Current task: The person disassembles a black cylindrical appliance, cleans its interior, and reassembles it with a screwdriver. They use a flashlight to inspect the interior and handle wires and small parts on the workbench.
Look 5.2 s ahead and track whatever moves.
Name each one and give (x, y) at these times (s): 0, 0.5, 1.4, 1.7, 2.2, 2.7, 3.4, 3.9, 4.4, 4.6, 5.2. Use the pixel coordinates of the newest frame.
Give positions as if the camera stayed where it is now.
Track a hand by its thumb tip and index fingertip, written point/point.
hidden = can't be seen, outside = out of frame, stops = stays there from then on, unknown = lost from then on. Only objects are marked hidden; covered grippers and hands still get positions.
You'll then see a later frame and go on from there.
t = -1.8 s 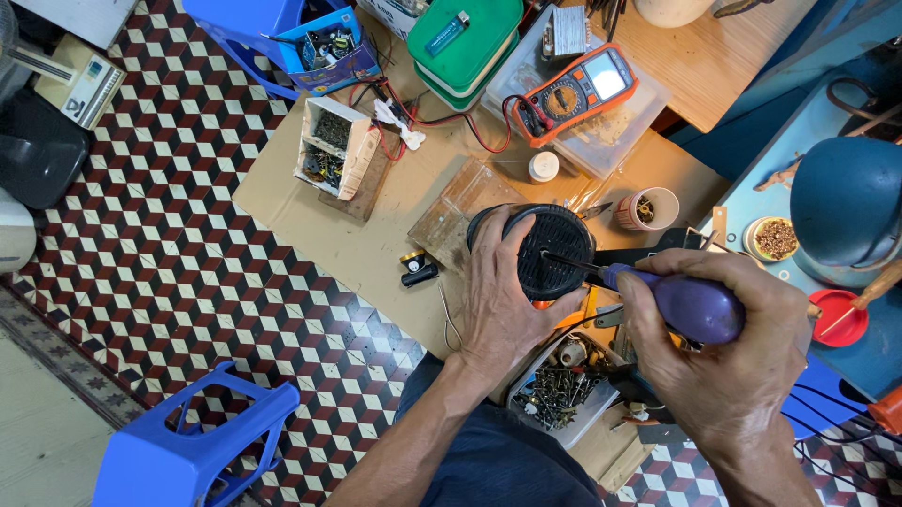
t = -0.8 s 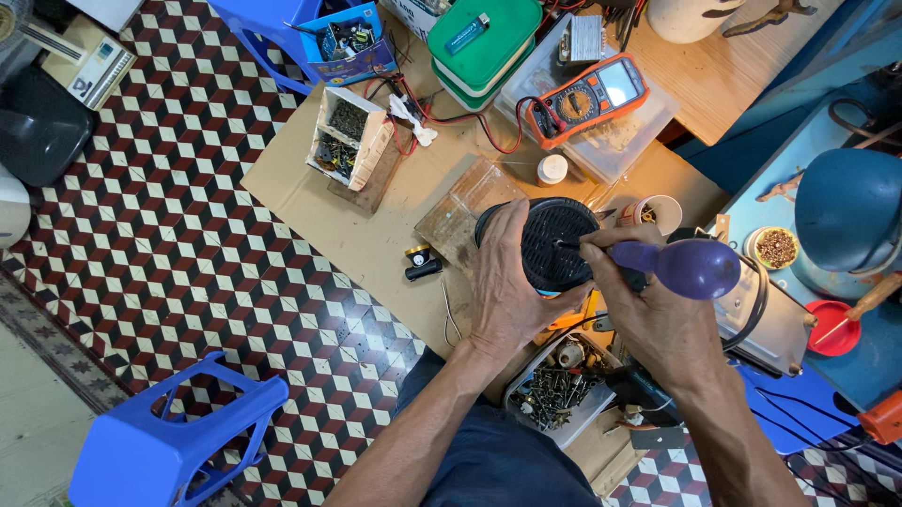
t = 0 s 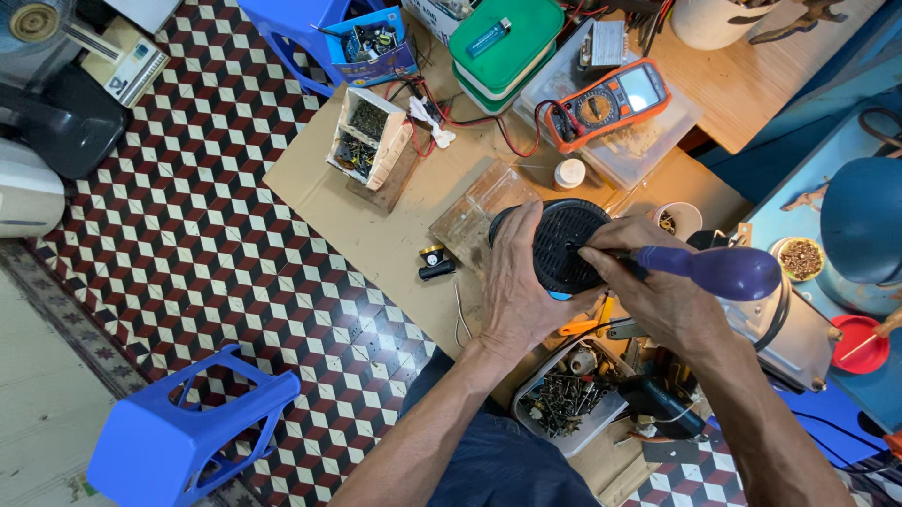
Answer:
purple-handled screwdriver: (684, 263) (676, 261) (682, 272) (692, 286) (708, 277) (734, 321) (686, 313) (686, 299) (669, 285) (675, 280) (666, 295)
black cylindrical appliance with silver base: (567, 246) (561, 244) (571, 244) (573, 245) (578, 244) (602, 274) (575, 280) (579, 277) (573, 275) (573, 273) (579, 282)
left hand: (600, 291)/(534, 204) (597, 290)/(527, 203) (595, 287)/(550, 206) (600, 290)/(551, 208) (606, 287)/(561, 209) (609, 318)/(585, 233) (591, 321)/(569, 238) (589, 321)/(571, 238) (590, 322)/(569, 233) (594, 321)/(570, 232) (577, 321)/(590, 247)
right hand: (583, 260)/(587, 244) (580, 259)/(588, 242) (587, 266)/(595, 254) (590, 272)/(597, 255) (606, 266)/(610, 254) (617, 286)/(622, 279) (589, 279)/(606, 276) (594, 279)/(604, 275) (585, 270)/(602, 271) (589, 261)/(604, 268) (589, 280)/(598, 273)

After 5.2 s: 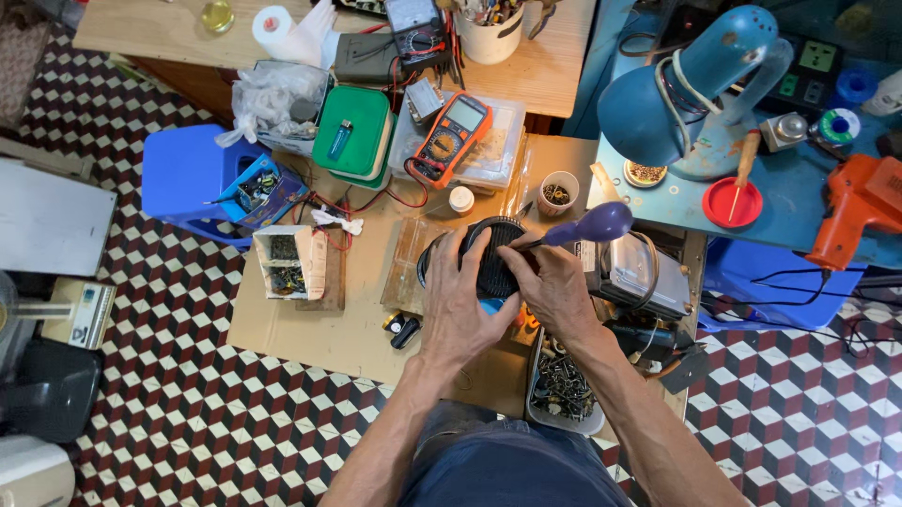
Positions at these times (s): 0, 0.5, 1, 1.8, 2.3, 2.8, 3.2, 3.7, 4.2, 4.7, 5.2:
purple-handled screwdriver: (567, 234) (575, 230) (581, 244) (581, 254) (599, 237) (595, 261) (564, 227) (563, 260) (680, 387) (597, 406) (597, 406)
black cylindrical appliance with silver base: (493, 262) (511, 283) (555, 269) (508, 258) (521, 257) (525, 260) (527, 262) (504, 278) (502, 282) (499, 288) (481, 284)
left hand: (514, 293)/(481, 230) (566, 246)/(562, 232) (557, 257)/(549, 240) (515, 305)/(485, 214) (531, 305)/(501, 212) (538, 312)/(502, 213) (539, 316)/(505, 216) (513, 322)/(484, 232) (506, 328)/(481, 233) (501, 334)/(480, 238) (489, 327)/(469, 236)
right hand: (505, 257)/(510, 248) (527, 267)/(531, 252) (593, 262)/(585, 221) (591, 283)/(579, 240) (628, 252)/(643, 242) (633, 287)/(652, 275) (618, 254)/(619, 210) (552, 266)/(574, 225) (709, 402)/(709, 398) (667, 404)/(662, 404) (699, 294)/(684, 291)

